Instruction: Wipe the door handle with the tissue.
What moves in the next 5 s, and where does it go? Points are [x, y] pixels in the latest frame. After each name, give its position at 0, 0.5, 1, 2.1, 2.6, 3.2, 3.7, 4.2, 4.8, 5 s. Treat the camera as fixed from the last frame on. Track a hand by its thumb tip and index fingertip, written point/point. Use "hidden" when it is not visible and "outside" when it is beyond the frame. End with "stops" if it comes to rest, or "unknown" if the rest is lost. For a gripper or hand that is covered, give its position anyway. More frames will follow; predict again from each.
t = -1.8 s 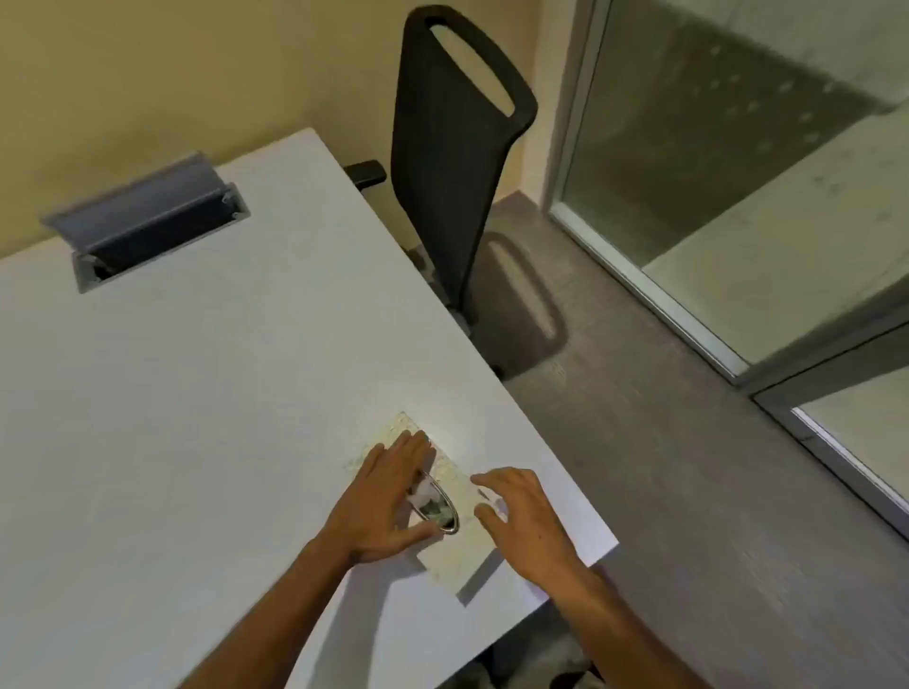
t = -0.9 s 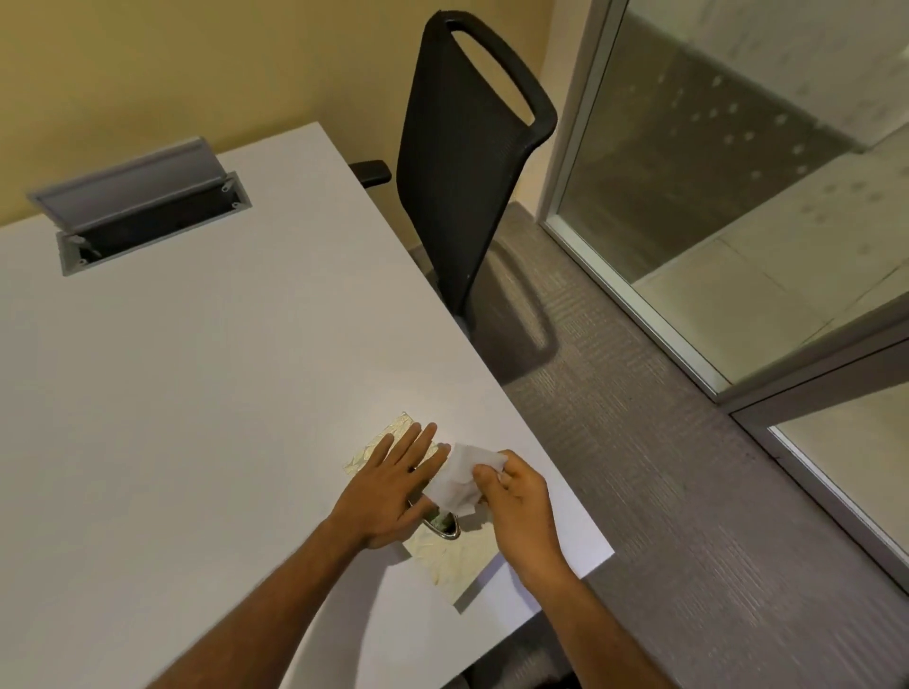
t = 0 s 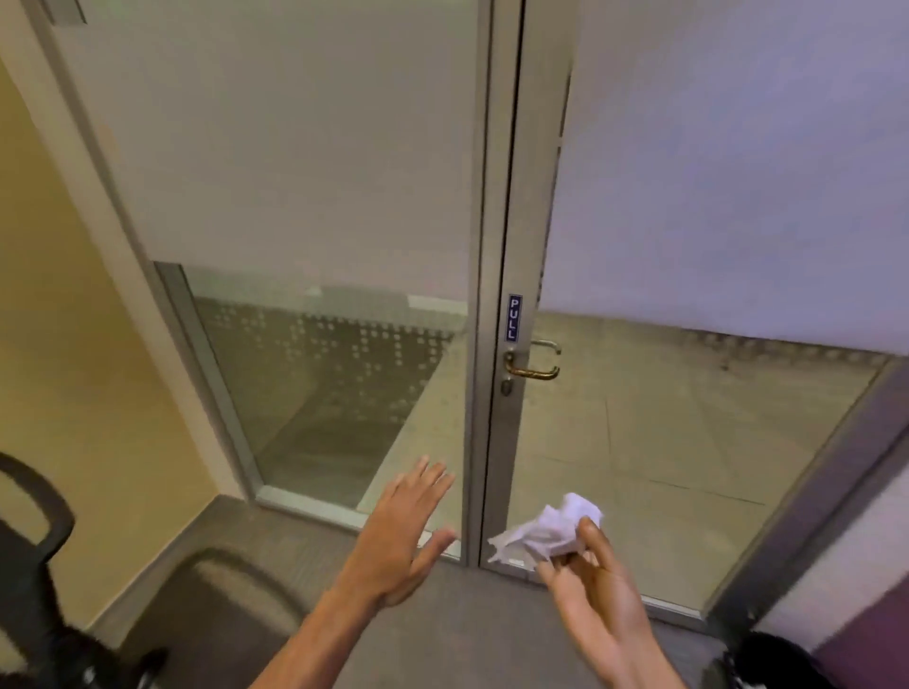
white paper tissue: [548, 531] [600, 410] [562, 352] [556, 378] [530, 373] [505, 363] [548, 372] [561, 363] stops
left hand: [454, 526]/[450, 470] [525, 372]/[533, 339] [536, 286]/[551, 260] [543, 288]/[551, 266] [537, 288]/[557, 269] [536, 304]/[560, 274] stops
right hand: [570, 524]/[568, 508] [608, 400]/[609, 411] [570, 354]/[565, 353] [561, 378]/[557, 374] [537, 383]/[533, 376] [516, 374]/[512, 358] [565, 381]/[548, 364] [568, 365]/[562, 361] stops

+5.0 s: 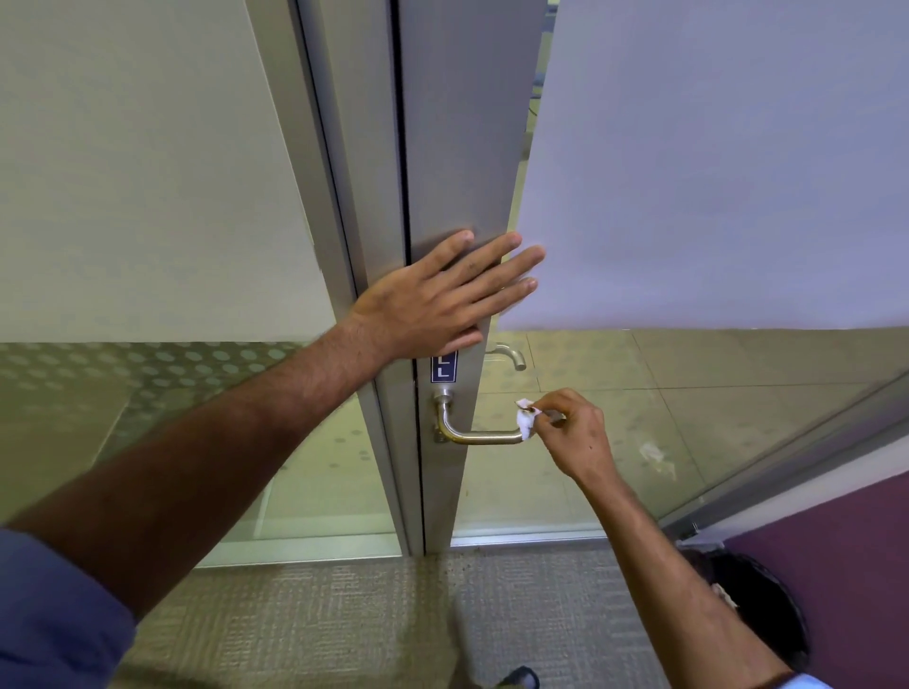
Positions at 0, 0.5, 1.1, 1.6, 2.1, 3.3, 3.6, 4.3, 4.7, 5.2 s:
white paper tissue: [527, 418] [423, 427] [525, 425] [532, 414] [531, 412] [449, 446] [469, 409] [436, 413] [456, 435] [528, 414]
right hand: [543, 419]/[535, 424] [456, 448]/[428, 425] [534, 432]/[530, 428] [528, 418]/[517, 409] [521, 422]/[525, 404] [445, 448]/[435, 439] [471, 419]/[471, 414] [445, 416]/[447, 418] [464, 446]/[461, 437] [534, 409]/[527, 410]

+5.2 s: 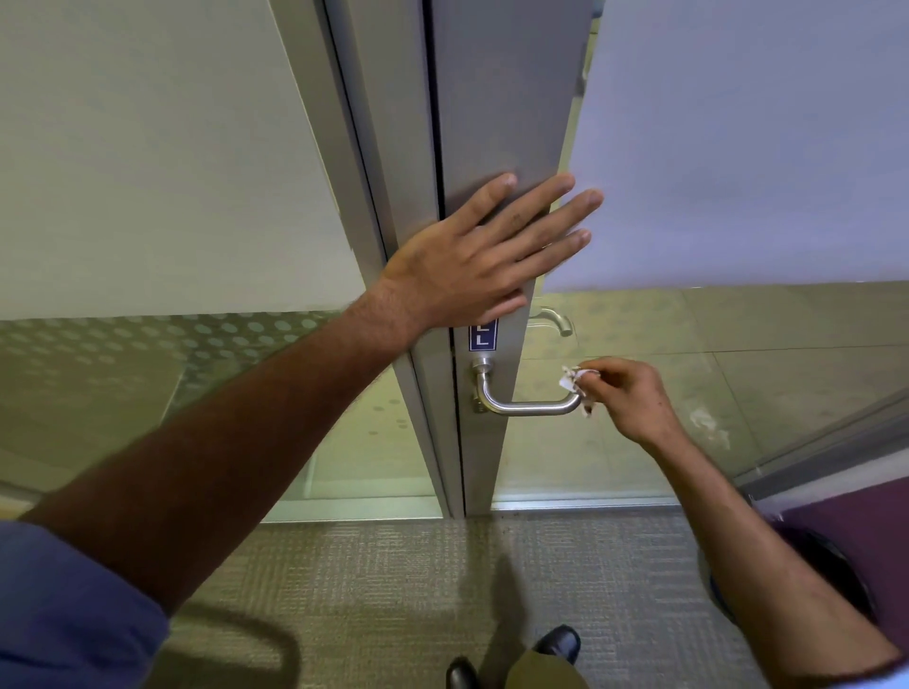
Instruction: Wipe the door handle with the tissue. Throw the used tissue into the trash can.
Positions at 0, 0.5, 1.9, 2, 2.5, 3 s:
white paper tissue: [575, 384] [548, 431] [575, 390] [586, 405] [778, 501] outside
left hand: [528, 284]/[591, 217] [527, 285]/[590, 218] [524, 286]/[586, 217] [524, 284]/[586, 216] [624, 346]/[646, 275] [858, 566]/[859, 509]
right hand: [582, 378]/[574, 379] [551, 417]/[538, 407] [580, 371]/[570, 386] [592, 389]/[583, 396] [792, 493]/[798, 491] outside

